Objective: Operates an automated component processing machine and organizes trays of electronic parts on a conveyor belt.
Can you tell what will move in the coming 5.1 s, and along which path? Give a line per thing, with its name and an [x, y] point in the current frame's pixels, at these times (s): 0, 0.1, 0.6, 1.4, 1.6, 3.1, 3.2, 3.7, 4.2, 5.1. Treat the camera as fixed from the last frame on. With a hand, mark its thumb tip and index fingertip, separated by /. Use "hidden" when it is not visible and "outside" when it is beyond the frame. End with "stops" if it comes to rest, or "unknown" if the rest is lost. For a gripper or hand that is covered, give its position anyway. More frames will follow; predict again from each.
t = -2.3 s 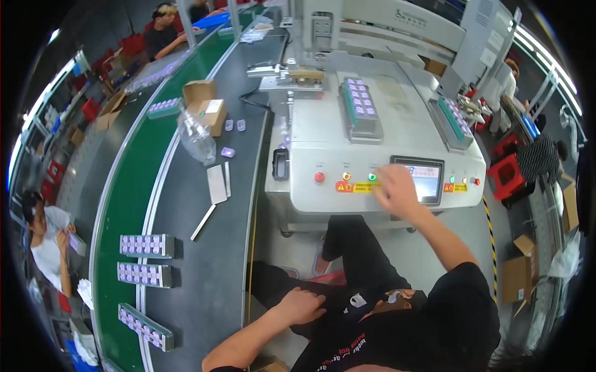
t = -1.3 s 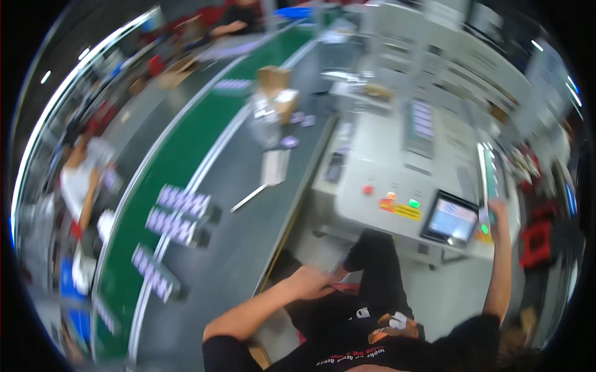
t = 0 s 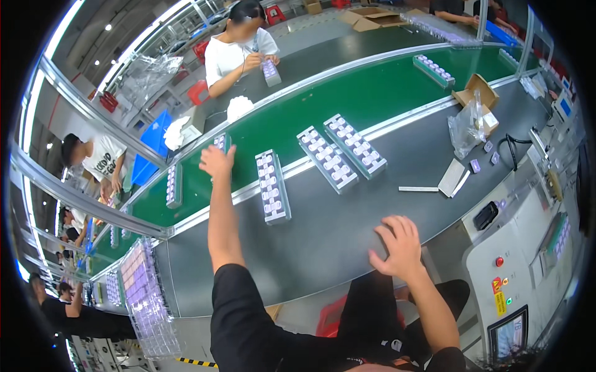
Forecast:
green tray of purple parts: [220, 149] [219, 215] stops
green tray of purple parts: [272, 186] [272, 186] [336, 219] [539, 333] hidden hidden hidden hidden hidden hidden
green tray of purple parts: [327, 159] [327, 159] [327, 159] [327, 159] [327, 159] [327, 159] [327, 159] [327, 159] [329, 156] [351, 153]
left hand: [235, 150]/[211, 151] [259, 149]/[232, 145] [314, 250]/[307, 236] [378, 231]/[370, 231] [376, 230]/[367, 230] [369, 228]/[357, 230] [374, 233]/[363, 235] [372, 214]/[369, 210] [321, 157]/[311, 152] [390, 212]/[395, 200]
right hand: [374, 253]/[380, 232] [374, 250]/[380, 229] [331, 252]/[351, 230] [526, 324]/[530, 321] unknown

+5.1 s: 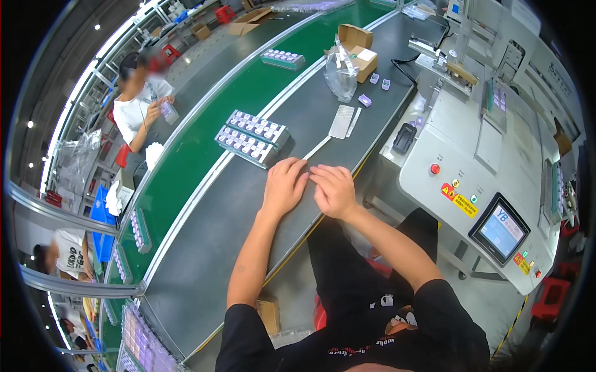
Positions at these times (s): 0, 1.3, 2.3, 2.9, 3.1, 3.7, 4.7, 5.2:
strip of small silver magnets: [316, 149] [299, 166] [305, 172] [306, 168] [307, 169] [292, 159] [332, 196] [335, 195]
rectangular silver magnet sheet: [342, 121] [319, 146] [314, 146] [315, 145] [314, 146] [321, 140] stops
left hand: [305, 178]/[303, 165] [301, 174]/[298, 166] [302, 177]/[304, 173] [308, 174]/[306, 169] [308, 175]/[307, 171] [293, 165]/[287, 157] [321, 179]/[322, 176] [291, 164]/[301, 165]
right hand: [319, 188]/[315, 178] [325, 169]/[319, 163] [320, 168]/[314, 156] [320, 168]/[315, 156] [318, 171]/[315, 158] [324, 162]/[323, 146] [341, 209]/[332, 213] [343, 210]/[336, 215]

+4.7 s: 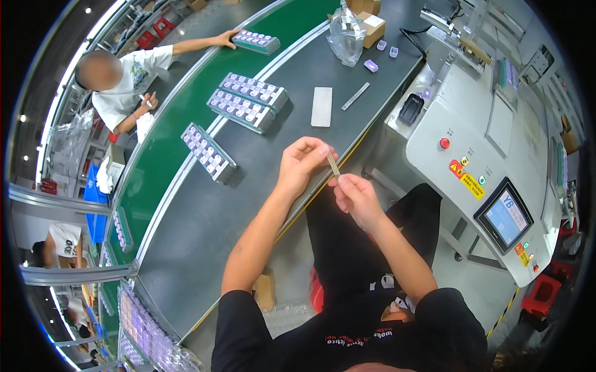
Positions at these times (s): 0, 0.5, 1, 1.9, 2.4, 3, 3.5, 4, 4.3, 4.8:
left hand: [321, 148]/[322, 145] [288, 130]/[299, 131] [293, 131]/[302, 133] [296, 132]/[303, 133] [297, 133]/[303, 133] [297, 133]/[303, 133] [322, 145]/[320, 139] [325, 153]/[325, 153] stops

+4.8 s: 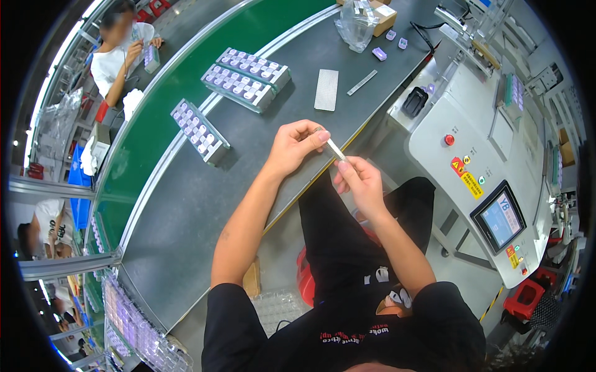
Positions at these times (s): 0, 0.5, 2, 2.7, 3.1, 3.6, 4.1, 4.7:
strip of small silver magnets: [334, 149] [331, 148] [343, 137] [343, 137] [339, 136] [338, 137] [338, 135] [328, 145]
right hand: [342, 165]/[335, 167] [338, 163]/[333, 163] [365, 144]/[357, 144] [364, 146]/[360, 138] [360, 148]/[357, 142] [360, 146]/[357, 143] [360, 144]/[356, 143] [332, 165]/[328, 167]

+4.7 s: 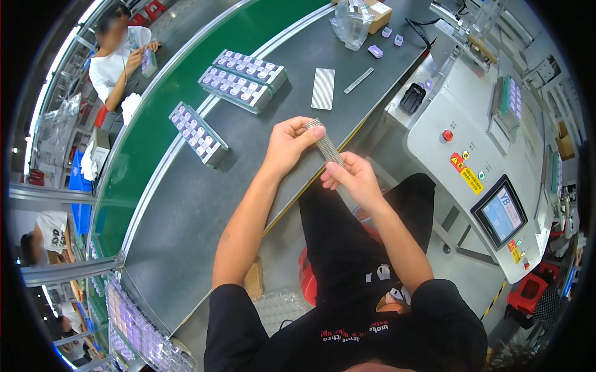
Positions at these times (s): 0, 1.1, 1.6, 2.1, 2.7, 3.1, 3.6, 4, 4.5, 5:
green tray of purple parts: [509, 102] [509, 102] [509, 102] [509, 102] [509, 102] [509, 102] [509, 102] [519, 115] [443, 125] [262, 238]
strip of small silver magnets: [326, 144] [305, 124] [290, 129] [288, 98] [313, 77] [316, 53] [322, 62] stops
rectangular silver magnet sheet: [323, 88] [323, 88] [323, 88] [323, 88] [327, 82] [327, 54] [337, 58] stops
left hand: [321, 129]/[321, 129] [300, 117]/[299, 107] [280, 114]/[284, 104] [280, 95]/[279, 79] [325, 106]/[312, 85] [324, 73]/[312, 61] [362, 128]/[362, 118] [360, 130]/[358, 127] [391, 153]/[390, 104] [272, 240]/[254, 210]
right hand: [331, 165]/[327, 166] [357, 170]/[349, 170] [378, 193]/[374, 193] [374, 202]/[372, 204] [373, 201]/[370, 203] [371, 200]/[369, 201] [519, 123]/[521, 129] [492, 103]/[500, 114] [446, 142]/[450, 121] [307, 227]/[294, 207]

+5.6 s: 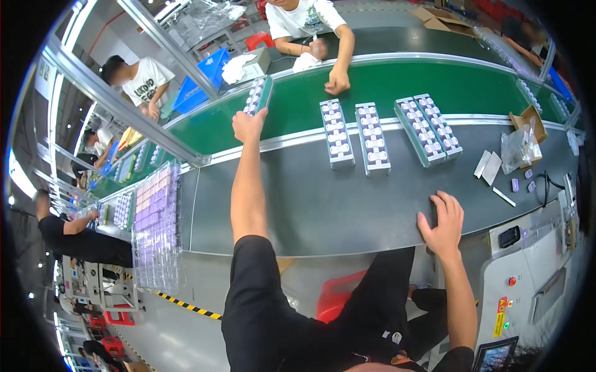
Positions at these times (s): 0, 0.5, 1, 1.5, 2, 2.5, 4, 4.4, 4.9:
green tray of purple parts: [258, 98] [260, 94] [270, 113] stops
green tray of purple parts: [336, 133] [336, 133] [332, 139] [342, 191] [476, 288] [550, 306] [557, 292] stops
left hand: [266, 113]/[245, 118] [273, 100]/[247, 95] [339, 165]/[306, 131] [317, 237]/[317, 240] [365, 316]/[365, 307] [395, 314]/[396, 304] [401, 308]/[399, 298] [402, 307]/[401, 297] [470, 253]/[462, 252]
right hand: [423, 218]/[436, 200] [418, 220]/[430, 201] [419, 214]/[429, 199] [337, 224]/[353, 207] [464, 303]/[469, 280] [545, 308]/[540, 320] unknown

